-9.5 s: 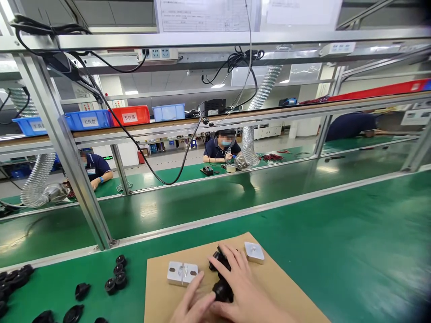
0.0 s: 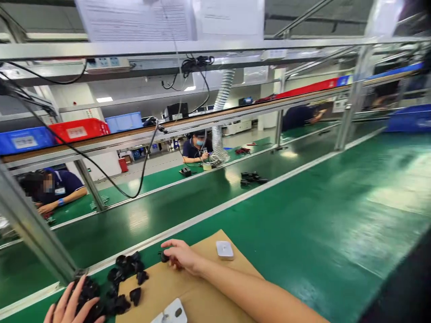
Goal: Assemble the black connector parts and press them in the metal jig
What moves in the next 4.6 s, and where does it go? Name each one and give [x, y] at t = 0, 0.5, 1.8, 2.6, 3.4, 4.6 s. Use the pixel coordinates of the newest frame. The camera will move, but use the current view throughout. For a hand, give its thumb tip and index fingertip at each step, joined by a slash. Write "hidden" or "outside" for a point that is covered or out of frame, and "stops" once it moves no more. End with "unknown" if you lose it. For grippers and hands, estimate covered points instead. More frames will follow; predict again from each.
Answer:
round black connector body: hidden outside [150, 291] [151, 296] [154, 301] [178, 253]
black connector cap: [164, 256] [173, 249] [159, 280] [159, 289] [161, 296] [174, 252]
right hand: [163, 251]/[162, 247] [169, 246]/[170, 245] [163, 288]/[158, 278] [162, 293]/[154, 285] [162, 286]/[172, 304] [173, 255]/[176, 249]

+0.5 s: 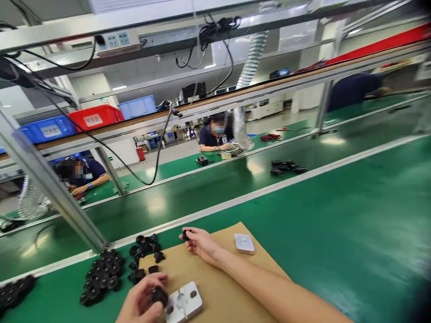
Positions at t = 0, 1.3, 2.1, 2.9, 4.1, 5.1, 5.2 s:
round black connector body: [159, 297] [164, 270] [165, 273] [169, 278] [191, 239] [184, 237] [185, 237]
black connector cap: [187, 235] [173, 262] [173, 270] [175, 275] [187, 238] [181, 237] [182, 236]
left hand: [157, 301]/[161, 293] [171, 276]/[172, 259] [174, 278]/[174, 262] [178, 285]/[176, 266] [150, 271]/[160, 255] [123, 265]/[125, 266] [124, 266]/[125, 264]
right hand: [183, 232]/[184, 231] [177, 269]/[172, 259] [176, 273]/[169, 265] [176, 267]/[186, 284] [187, 240]/[190, 235] [185, 240]/[179, 233] [186, 237]/[181, 232]

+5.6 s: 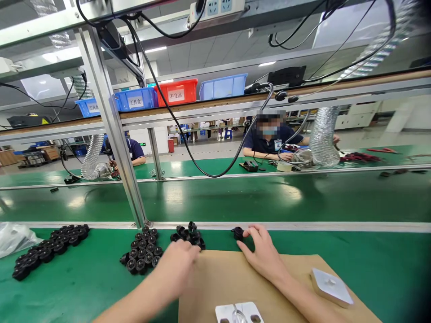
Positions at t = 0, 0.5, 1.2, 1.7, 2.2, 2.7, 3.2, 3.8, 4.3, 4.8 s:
round black connector body: hidden [208, 276] [208, 263] [205, 257] [206, 258] [208, 263] [209, 264] [207, 256] [226, 242] [228, 235]
black connector cap: hidden [209, 241] [218, 244] [216, 255] [215, 258] [217, 261] [217, 266] [217, 260] [221, 240] [228, 232]
left hand: [189, 262]/[199, 258] [212, 286]/[216, 261] [216, 274]/[211, 253] [210, 266]/[207, 246] [210, 268]/[211, 250] [211, 271]/[215, 254] [212, 274]/[213, 253] [203, 263]/[204, 243] [197, 266]/[209, 242] [177, 274]/[187, 272]
right hand: [242, 239]/[245, 237] [201, 242]/[202, 239] [223, 235]/[217, 239] [218, 262]/[212, 251] [218, 265]/[212, 254] [217, 271]/[211, 255] [219, 261]/[226, 274] [221, 265]/[215, 255] [223, 244]/[224, 241] [212, 253]/[210, 252]

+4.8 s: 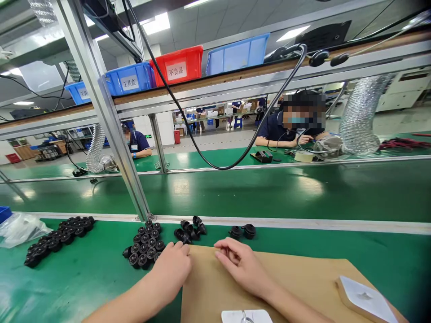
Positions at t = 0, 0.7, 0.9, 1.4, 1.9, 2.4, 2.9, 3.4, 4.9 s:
black connector cap: hidden [221, 246] [218, 243] [220, 251] [219, 258] [219, 258] [218, 260] stops
left hand: [179, 272]/[190, 270] [165, 227]/[162, 222] [161, 226]/[162, 222] [212, 282]/[212, 256] [218, 270]/[220, 251] [214, 264]/[214, 247] [216, 269]/[215, 251] [216, 269]/[216, 254] [215, 271]/[216, 255]
right hand: [218, 251]/[215, 250] [227, 240]/[215, 240] [224, 246]/[213, 236] [218, 259]/[213, 245] [222, 268]/[212, 252] [220, 267]/[210, 249] [222, 267]/[210, 253] [220, 267]/[209, 253] [221, 255]/[217, 261]

